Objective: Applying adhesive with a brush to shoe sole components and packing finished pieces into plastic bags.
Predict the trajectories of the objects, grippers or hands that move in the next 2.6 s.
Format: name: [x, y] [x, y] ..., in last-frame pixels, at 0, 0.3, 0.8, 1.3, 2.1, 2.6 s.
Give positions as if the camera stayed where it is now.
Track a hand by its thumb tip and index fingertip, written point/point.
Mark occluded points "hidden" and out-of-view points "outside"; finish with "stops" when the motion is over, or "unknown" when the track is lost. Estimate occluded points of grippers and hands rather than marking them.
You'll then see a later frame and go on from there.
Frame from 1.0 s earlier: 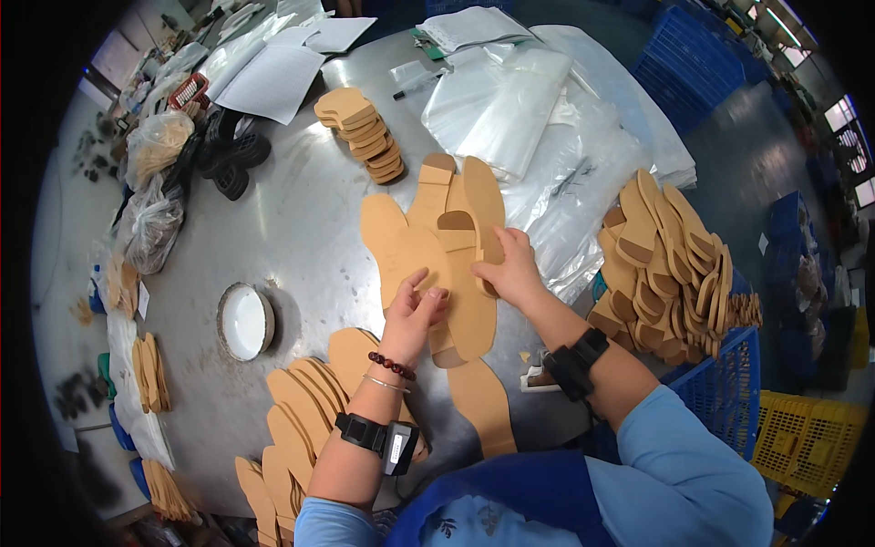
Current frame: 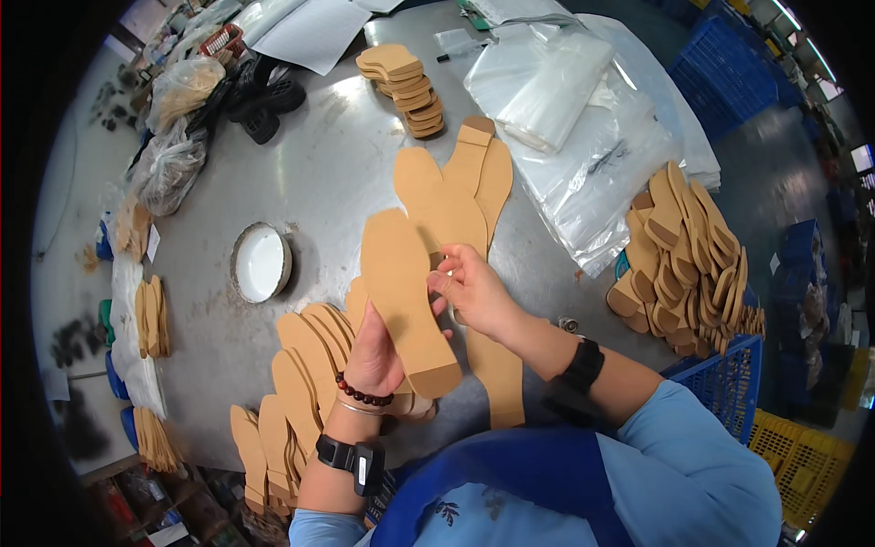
tan shoe sole: [406, 301] [345, 308] [316, 333] [295, 327] [347, 346] [270, 402]
tan shoe sole: [457, 235] [461, 241] [380, 324] hidden hidden hidden
tan shoe sole: [418, 194] [418, 194] [415, 206] [384, 322] stops
tan shoe sole: [465, 164] [465, 164] [465, 164] [456, 184] [333, 353] [258, 419]
tan shoe sole: [494, 189] [494, 189] [494, 189] [494, 189] [545, 219] [501, 370]
left hand: [385, 315]/[388, 271] [330, 313]/[353, 288] [287, 328]/[328, 307] [264, 334]/[302, 311] [293, 354]/[366, 333] [237, 410]/[249, 385]
right hand: [428, 282]/[434, 258] [449, 320]/[457, 268] [410, 282]/[399, 247] [466, 185]/[439, 166] [546, 295]/[562, 220] [510, 443]/[493, 410]

